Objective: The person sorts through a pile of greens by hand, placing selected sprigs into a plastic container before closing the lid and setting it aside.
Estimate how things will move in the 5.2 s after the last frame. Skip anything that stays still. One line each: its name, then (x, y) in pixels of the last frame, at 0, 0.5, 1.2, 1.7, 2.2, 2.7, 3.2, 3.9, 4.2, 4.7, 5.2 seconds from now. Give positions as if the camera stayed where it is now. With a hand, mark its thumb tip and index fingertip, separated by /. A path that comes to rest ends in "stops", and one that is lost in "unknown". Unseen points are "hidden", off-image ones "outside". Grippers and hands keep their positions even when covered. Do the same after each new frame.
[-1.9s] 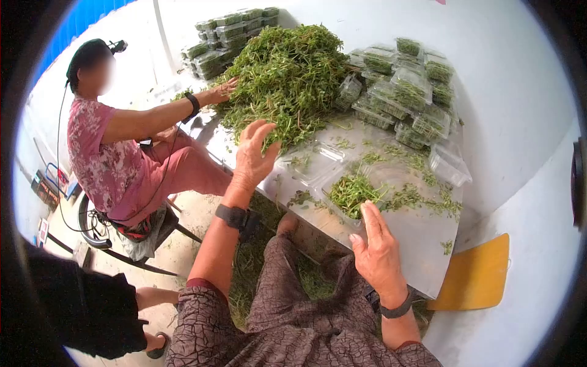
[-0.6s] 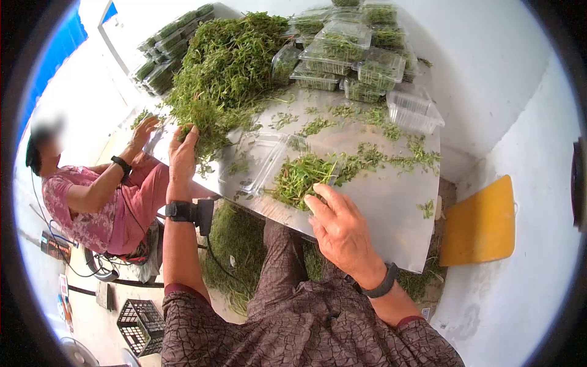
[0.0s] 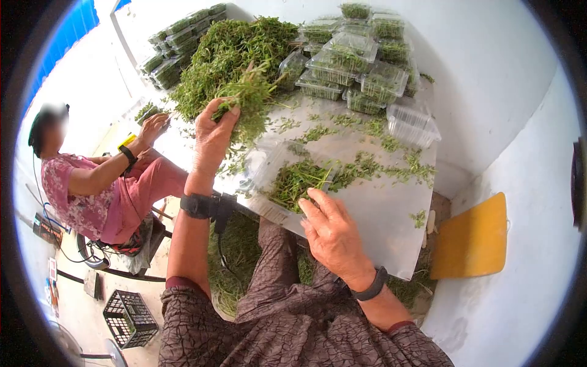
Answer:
clear plastic clamshell container: (286, 176) (273, 186) (272, 177) (276, 176) (273, 174) (271, 175) (271, 174) (268, 178) (271, 160) (281, 161) (274, 164)
handful of leafy greens: (245, 101) (360, 167) (352, 164) stops
left hand: (236, 108)/(237, 102) (341, 160)/(356, 136) (245, 277)/(252, 277) (240, 324)/(243, 316) (246, 316)/(248, 310) (242, 316)/(243, 313) (236, 313)/(238, 313) (218, 253)/(221, 248) (239, 188)/(239, 170) (257, 159)/(258, 144) (239, 159)/(244, 151)
right hand: (307, 224)/(304, 202) (302, 225)/(298, 203) (301, 227)/(299, 199) (303, 229)/(298, 200) (303, 231)/(297, 202) (304, 232)/(297, 202) (303, 229)/(299, 201) (303, 230)/(297, 203) (304, 225)/(301, 197) (303, 221)/(302, 193) (346, 195)/(346, 158)

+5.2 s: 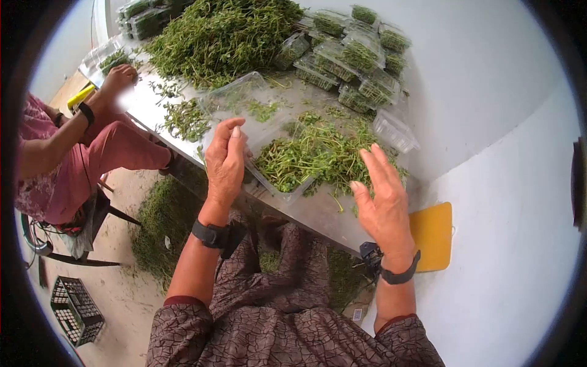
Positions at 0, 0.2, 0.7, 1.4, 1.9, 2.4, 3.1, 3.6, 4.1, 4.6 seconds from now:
clear plastic clamshell container: (271, 142) (267, 142) (273, 147) (273, 147) (279, 156) (302, 161) (304, 162) (298, 162) (292, 164) (293, 159)
thin green sprig: hidden hidden (324, 170) (295, 146) hidden hidden hidden hidden hidden hidden
left hand: (238, 130)/(243, 121) (240, 131)/(245, 123) (246, 133)/(249, 125) (251, 132)/(252, 123) (239, 136)/(235, 115) (304, 165)/(291, 156) (308, 173)/(302, 169) (291, 195)/(291, 174) (295, 201)/(289, 165) (276, 204)/(291, 184)
right hand: (357, 185)/(366, 151) (350, 183)/(354, 151) (346, 168)/(333, 159) (313, 168)/(300, 157) (319, 197)/(324, 176) (318, 205)/(326, 180) (321, 206)/(325, 181) (319, 206)/(324, 179) (321, 204)/(325, 179) (320, 207)/(320, 183)

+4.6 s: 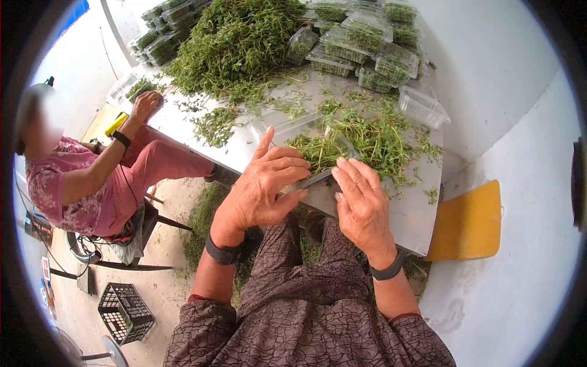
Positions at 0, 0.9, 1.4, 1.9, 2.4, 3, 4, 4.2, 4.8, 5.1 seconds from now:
clear plastic clamshell container: (307, 150) (309, 149) (302, 150) (303, 148) (302, 146) (297, 147) (293, 147) (288, 148) (292, 150) (292, 145)
long-stemmed leafy sprig: hidden hidden hidden hidden hidden hidden (408, 139) (405, 134) (338, 86) (314, 130)
left hand: (295, 196)/(308, 174) (312, 184)/(311, 156) (293, 196)/(291, 172) (308, 203)/(298, 174) (324, 199)/(319, 162) (248, 152)/(243, 132) (256, 135)/(259, 130) (248, 136)/(252, 130) (255, 139)/(257, 136) (252, 137)/(255, 134)
right hand: (343, 195)/(337, 170) (342, 197)/(337, 170) (342, 197)/(340, 170) (342, 197)/(340, 173) (343, 195)/(339, 173) (347, 193)/(346, 174) (418, 126)/(415, 126) (412, 121)/(411, 122) (359, 61)/(356, 61) (341, 123)/(338, 114)

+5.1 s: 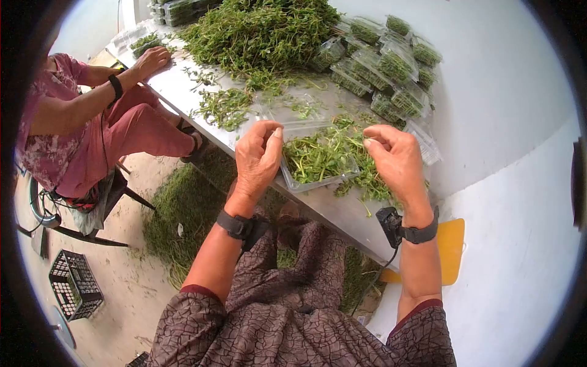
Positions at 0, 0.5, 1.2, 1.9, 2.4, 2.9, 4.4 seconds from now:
long-stemmed leafy sprig: (341, 142) (318, 151) hidden hidden hidden hidden hidden
small leafy sprig: hidden hidden hidden hidden hidden (357, 143) (337, 130)
right hand: (369, 143)/(367, 134) (338, 162)/(338, 149) (326, 175)/(322, 160) (387, 177)/(388, 161) (413, 155)/(412, 151) (363, 150)/(370, 145) (349, 130)/(344, 119)

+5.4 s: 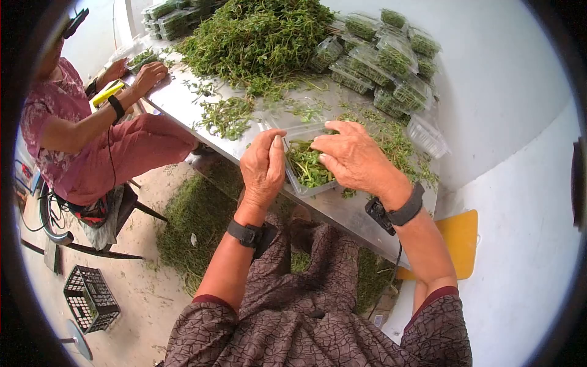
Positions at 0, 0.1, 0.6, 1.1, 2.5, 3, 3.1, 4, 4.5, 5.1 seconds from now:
small leafy sprig: hidden hidden hidden (393, 152) (337, 125) (304, 150) hidden hidden hidden hidden
right hand: (323, 157)/(319, 147) (321, 160)/(318, 150) (392, 155)/(392, 141) (406, 158)/(397, 150) (345, 130)/(345, 133) (326, 163)/(317, 140) (314, 169)/(307, 150) (317, 183)/(305, 172) (397, 165)/(395, 149) (410, 159)/(410, 156)

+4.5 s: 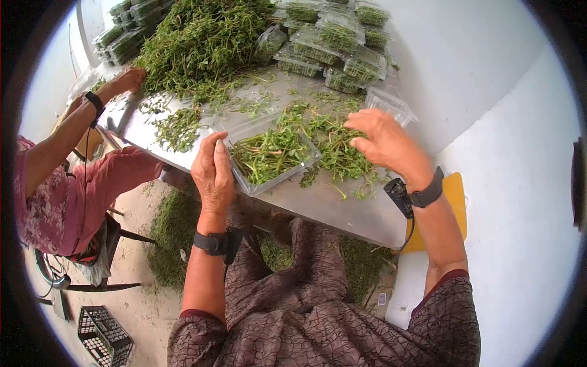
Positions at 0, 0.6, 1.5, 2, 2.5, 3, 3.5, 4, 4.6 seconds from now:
clear plastic clamshell container: (269, 150) (268, 149) (267, 148) (261, 150) (253, 150) (256, 148) (250, 148) (259, 149) (257, 149)
leafy green sprig: hidden (360, 131) (314, 82) (267, 141) (241, 156) hidden hidden hidden hidden
right hand: (355, 143)/(350, 126) (370, 133)/(369, 130) (336, 89)/(329, 88) (294, 146)/(281, 133) (255, 176)/(253, 160) (265, 165)/(260, 152) (245, 168)/(251, 159) (294, 159)/(285, 144) (278, 153)/(281, 142)

